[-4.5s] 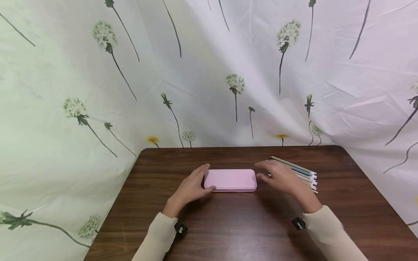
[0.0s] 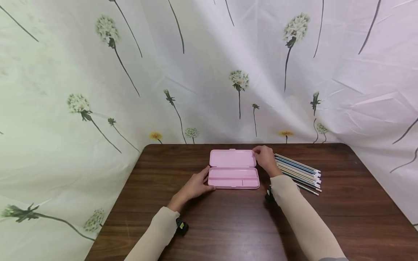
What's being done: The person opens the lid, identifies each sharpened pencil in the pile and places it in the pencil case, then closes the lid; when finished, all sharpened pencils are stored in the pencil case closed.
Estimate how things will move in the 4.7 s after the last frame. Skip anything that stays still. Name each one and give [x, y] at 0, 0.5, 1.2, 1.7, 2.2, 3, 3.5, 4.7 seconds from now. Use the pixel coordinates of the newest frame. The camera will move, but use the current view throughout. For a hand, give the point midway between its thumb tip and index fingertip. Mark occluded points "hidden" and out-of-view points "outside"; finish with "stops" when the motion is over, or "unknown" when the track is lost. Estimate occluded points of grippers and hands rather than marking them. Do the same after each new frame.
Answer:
blue striped pencil: hidden hidden hidden [290, 180] [289, 181] [293, 184] [292, 181] [250, 163]
right hand: [245, 152] [249, 148] [273, 156] [287, 176] [289, 187] [289, 188] [288, 185] [248, 163]

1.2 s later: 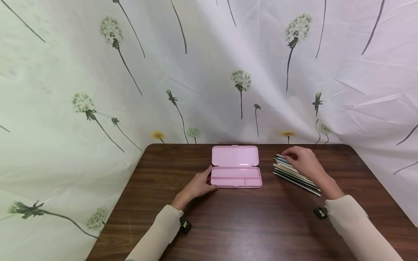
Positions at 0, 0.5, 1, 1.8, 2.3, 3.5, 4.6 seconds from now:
blue striped pencil: hidden [291, 181] [291, 181] [295, 185] [294, 182] [252, 163] [236, 175]
right hand: [275, 157] [289, 176] [290, 188] [291, 189] [289, 185] [249, 163] [231, 173]

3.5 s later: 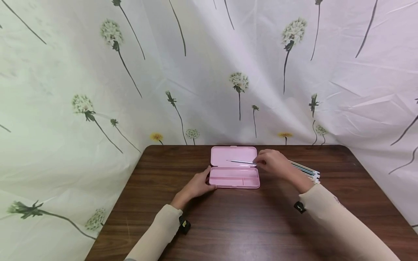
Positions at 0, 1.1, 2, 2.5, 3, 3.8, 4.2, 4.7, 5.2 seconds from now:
blue striped pencil: [250, 163] [234, 175] stops
teal striped pencil: hidden hidden hidden [295, 178] [295, 178] [294, 178] [294, 176] [288, 163] [260, 154]
right hand: [247, 163] [229, 174] [243, 165] [284, 165] [304, 184] [302, 186] [304, 185] [295, 170] [270, 158]

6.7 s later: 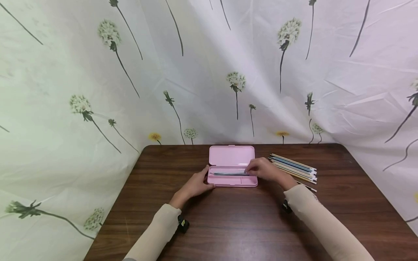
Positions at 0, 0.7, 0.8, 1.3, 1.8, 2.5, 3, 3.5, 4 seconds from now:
yellow striped pencil: hidden hidden hidden [294, 172] [294, 172] [293, 172] [291, 169] [277, 158] [252, 151]
right hand: [238, 172] [242, 168] [246, 164] [281, 162] [297, 175] [298, 179] [297, 174] [282, 161] [258, 154]

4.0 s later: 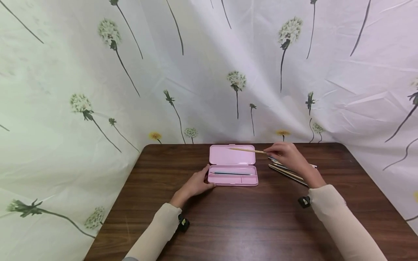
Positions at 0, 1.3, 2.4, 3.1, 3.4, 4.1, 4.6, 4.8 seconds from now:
yellow striped pencil: [252, 151] [235, 169] stops
right hand: [259, 153] [239, 168] [248, 162] [285, 158] [300, 166] [304, 178] stops

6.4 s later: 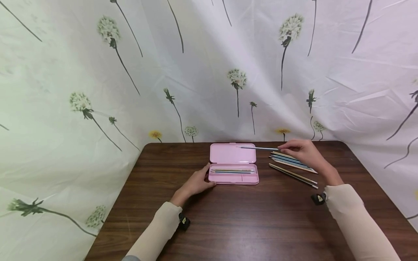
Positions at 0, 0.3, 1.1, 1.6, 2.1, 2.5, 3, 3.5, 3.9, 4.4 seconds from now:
blue and white striped pencil: [263, 149] [250, 149] [237, 162] [235, 168] stops
right hand: [272, 150] [261, 150] [245, 159] [241, 166] [240, 171] [241, 168] [256, 157] [282, 153] [298, 162] [301, 171]

